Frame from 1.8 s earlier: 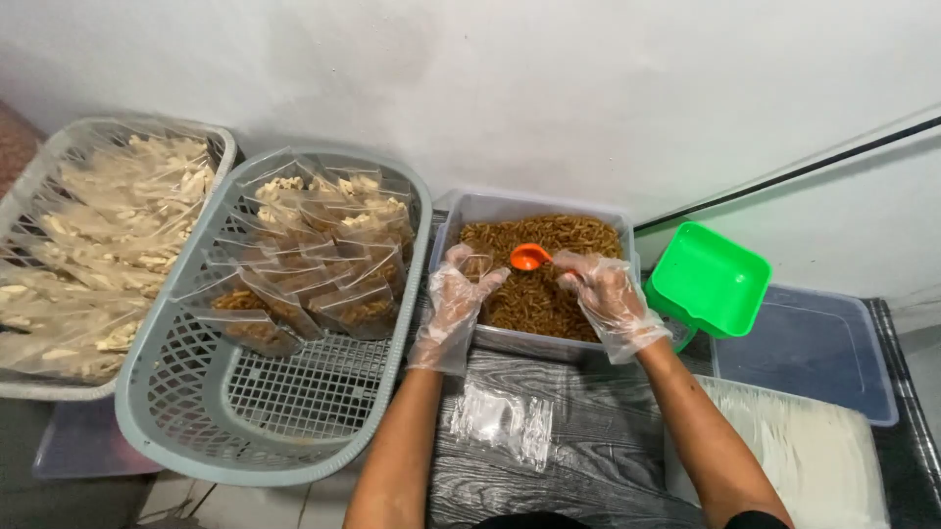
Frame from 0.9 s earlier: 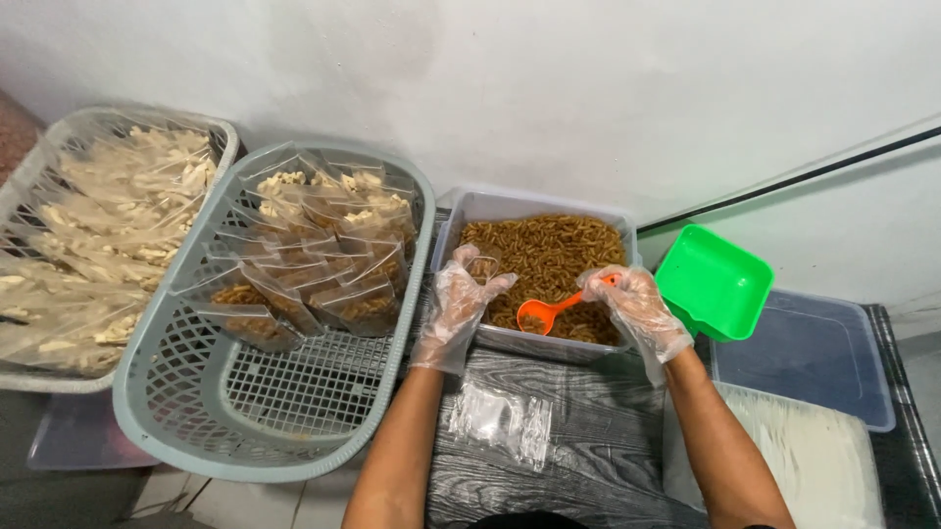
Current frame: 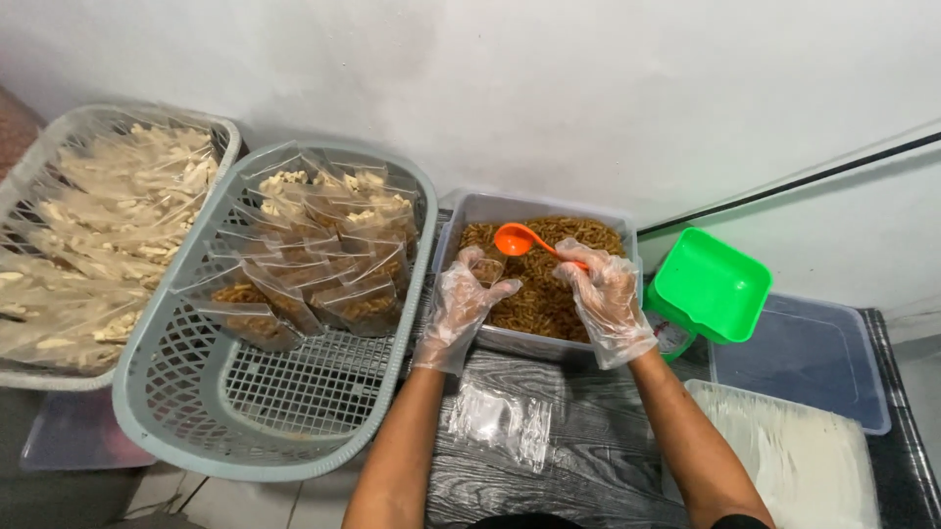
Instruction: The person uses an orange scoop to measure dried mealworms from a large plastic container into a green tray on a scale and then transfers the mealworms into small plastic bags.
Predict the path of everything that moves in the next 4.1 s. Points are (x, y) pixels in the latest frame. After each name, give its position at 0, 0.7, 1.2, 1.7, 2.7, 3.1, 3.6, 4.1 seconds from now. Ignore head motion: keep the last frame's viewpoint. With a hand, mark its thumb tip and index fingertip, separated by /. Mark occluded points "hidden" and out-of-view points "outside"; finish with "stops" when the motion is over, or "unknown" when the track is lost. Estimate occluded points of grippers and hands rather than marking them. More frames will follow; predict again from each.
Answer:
orange plastic scoop: (534, 238) (534, 273) (534, 298) stops
small clear plastic bag: (487, 273) (501, 278) (508, 265) (515, 266) (535, 260) (542, 268) (542, 280) (534, 273)
left hand: (519, 286)/(485, 254) (529, 286)/(498, 261) (548, 313)/(511, 251) (538, 313)/(502, 253) (489, 269)/(492, 271) (493, 282)/(490, 280) (501, 315)/(499, 296) (547, 315)/(497, 252)
right hand: (560, 263)/(558, 253) (510, 281)/(512, 264) (519, 258)/(519, 264) (531, 241)/(533, 241) (575, 229)/(570, 230) (589, 235)/(582, 234) (575, 236)/(571, 240) (539, 249)/(542, 261)

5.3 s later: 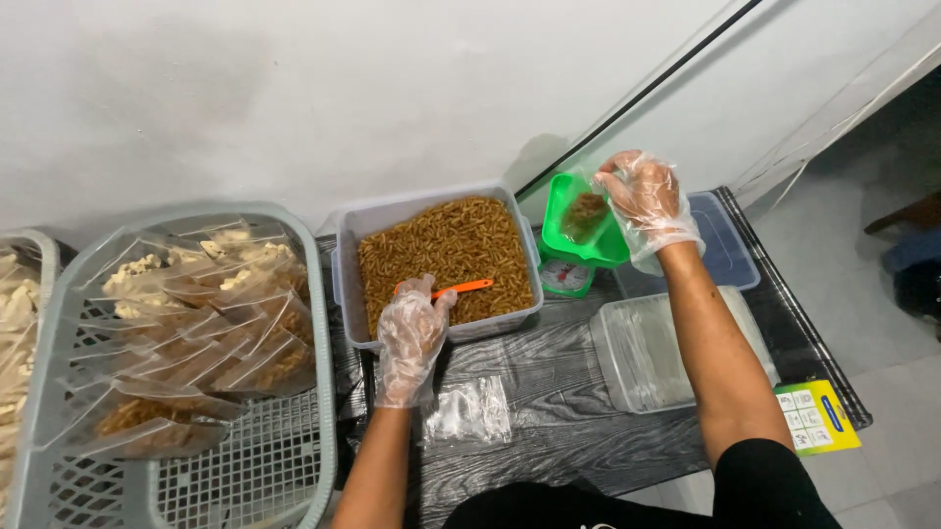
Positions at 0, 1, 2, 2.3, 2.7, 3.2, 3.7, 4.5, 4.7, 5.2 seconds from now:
orange plastic scoop: (444, 291) (444, 292) (455, 283) (475, 293) (488, 260) (627, 164) (659, 162) (629, 159) (517, 229) (451, 297)
left hand: (456, 296)/(430, 277) (454, 295)/(433, 284) (439, 295)/(413, 265) (425, 304)/(407, 270) (426, 300)/(412, 270) (430, 294)/(414, 269) (433, 293)/(420, 268) stops
right hand: (601, 173)/(603, 169) (462, 306)/(465, 284) (478, 280)/(469, 273) (501, 275)/(496, 268) (532, 246)/(523, 237) (693, 162)/(691, 155) (706, 177)/(695, 171) (657, 198)/(653, 192) (544, 249)/(536, 242) (473, 297)/(472, 290)

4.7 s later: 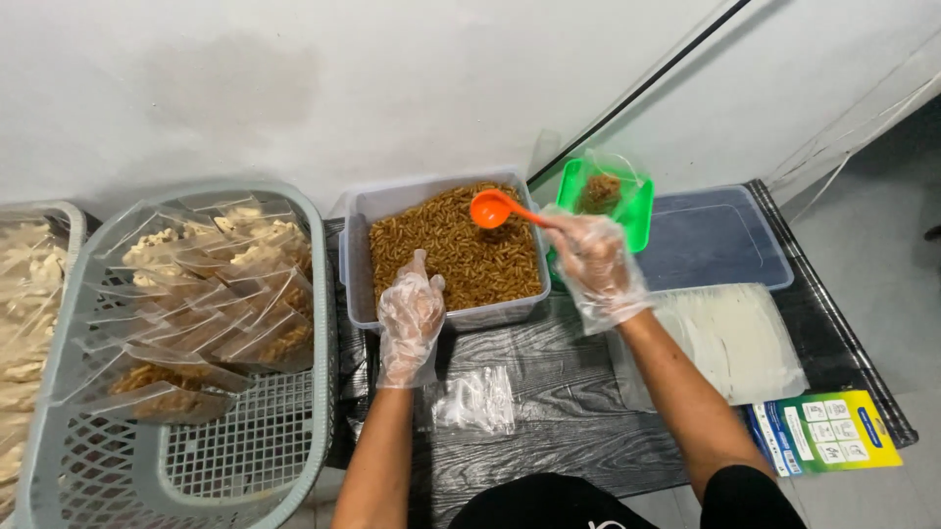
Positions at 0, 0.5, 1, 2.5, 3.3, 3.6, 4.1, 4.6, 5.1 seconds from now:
orange plastic scoop: (516, 209) (456, 282) stops
small clear plastic bag: (601, 191) (601, 191) (601, 191) (464, 352) (462, 367) (461, 366) (462, 365) (460, 369) (456, 441)
left hand: (441, 277)/(423, 247) (441, 280)/(425, 253) (437, 280)/(424, 253) (484, 359)/(475, 330) (452, 370)/(454, 350) (447, 370)/(443, 359) (459, 365)/(450, 363) (456, 371)/(460, 355) (465, 391)/(466, 399)
right hand: (548, 232)/(539, 224) (478, 284)/(478, 276) (510, 248)/(507, 241) (470, 345)/(474, 345) (471, 355)/(478, 353) (476, 353)/(480, 352) (471, 356)/(476, 354) (476, 359)/(483, 357) (490, 404)/(469, 400)

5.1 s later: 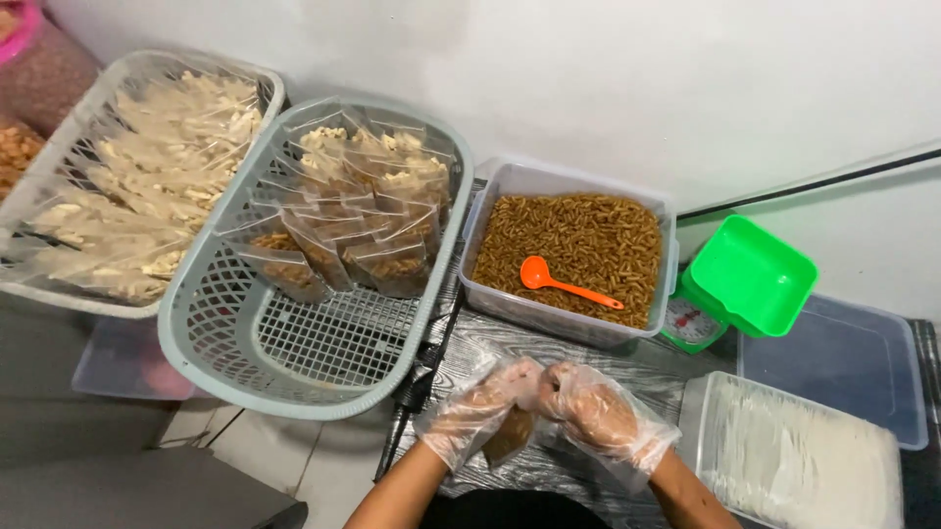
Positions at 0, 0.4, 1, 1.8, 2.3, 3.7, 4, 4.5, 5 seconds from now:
small clear plastic bag: (512, 426) (464, 370) (319, 280) (346, 271) (335, 272) stops
small clear plastic bag: hidden hidden hidden hidden (491, 382) (522, 324) (512, 356) (541, 362) (539, 358)
left hand: (529, 386)/(526, 393) (420, 375)/(461, 343) (355, 341)/(351, 336) (365, 314)/(362, 321) (387, 346)/(395, 342) (485, 345)/(446, 309) (552, 435)/(560, 359) (557, 418)/(537, 319) (558, 421)/(526, 313)
right hand: (562, 409)/(544, 396) (484, 347)/(476, 349) (318, 280)/(316, 274) (404, 284)/(402, 284) (522, 381)/(528, 379) (577, 346)/(575, 346) (549, 350)/(539, 347) (558, 334)/(546, 328) (559, 329)/(555, 332)

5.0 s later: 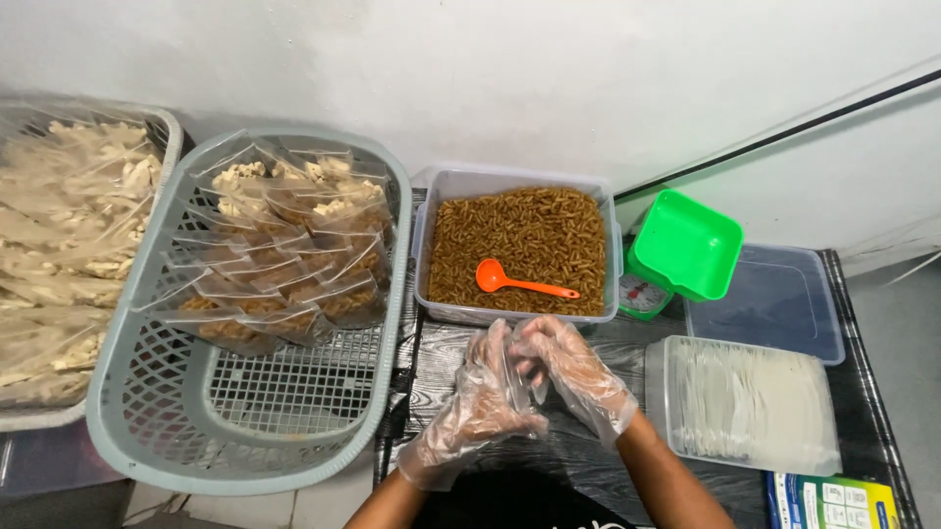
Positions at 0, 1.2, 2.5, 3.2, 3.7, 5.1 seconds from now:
orange plastic scoop: (513, 284) (513, 284) hidden (543, 260) (560, 247) (548, 261)
small clear plastic bag: (515, 367) (505, 329) (470, 253) (488, 253) (497, 257) (495, 256)
left hand: (545, 428)/(493, 323) (537, 349)/(513, 312) (504, 263)/(457, 219) (509, 276)/(472, 226) (515, 281)/(486, 227) (513, 275)/(481, 232)
right hand: (528, 336)/(526, 338) (542, 314)/(540, 295) (488, 266)/(492, 259) (567, 265)/(577, 266) (580, 270)/(582, 266) (566, 279)/(577, 277)

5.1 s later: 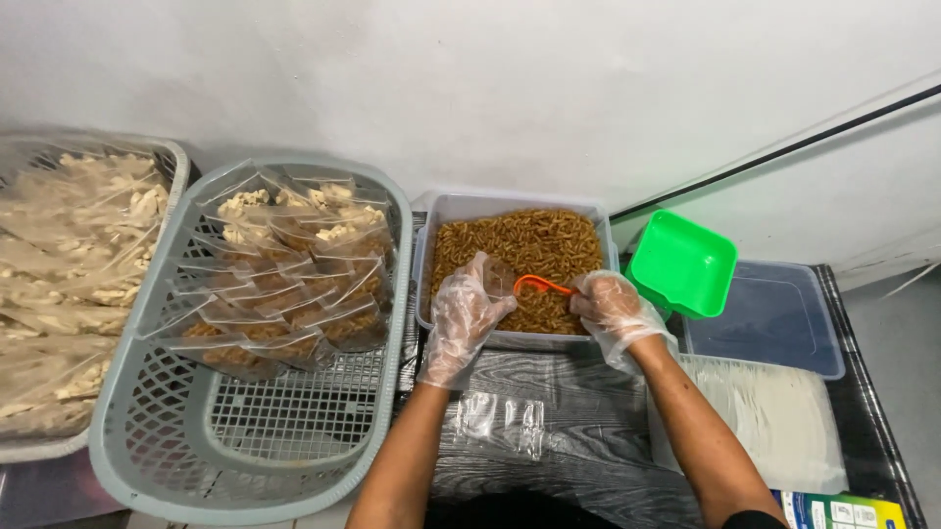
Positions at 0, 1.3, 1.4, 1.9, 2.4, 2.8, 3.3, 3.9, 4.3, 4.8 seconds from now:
orange plastic scoop: (548, 284) (542, 285) (553, 295) (558, 315) (543, 264) (533, 248) (534, 303) (564, 288) (521, 264) (529, 264)
right hand: (567, 301)/(578, 300) (563, 299)/(573, 306) (565, 310)/(573, 308) (588, 312)/(586, 311) (567, 285)/(567, 285) (548, 311)/(552, 308) (545, 326)/(547, 313) (599, 290)/(591, 285) (555, 308)/(540, 297) (550, 285)/(555, 286)

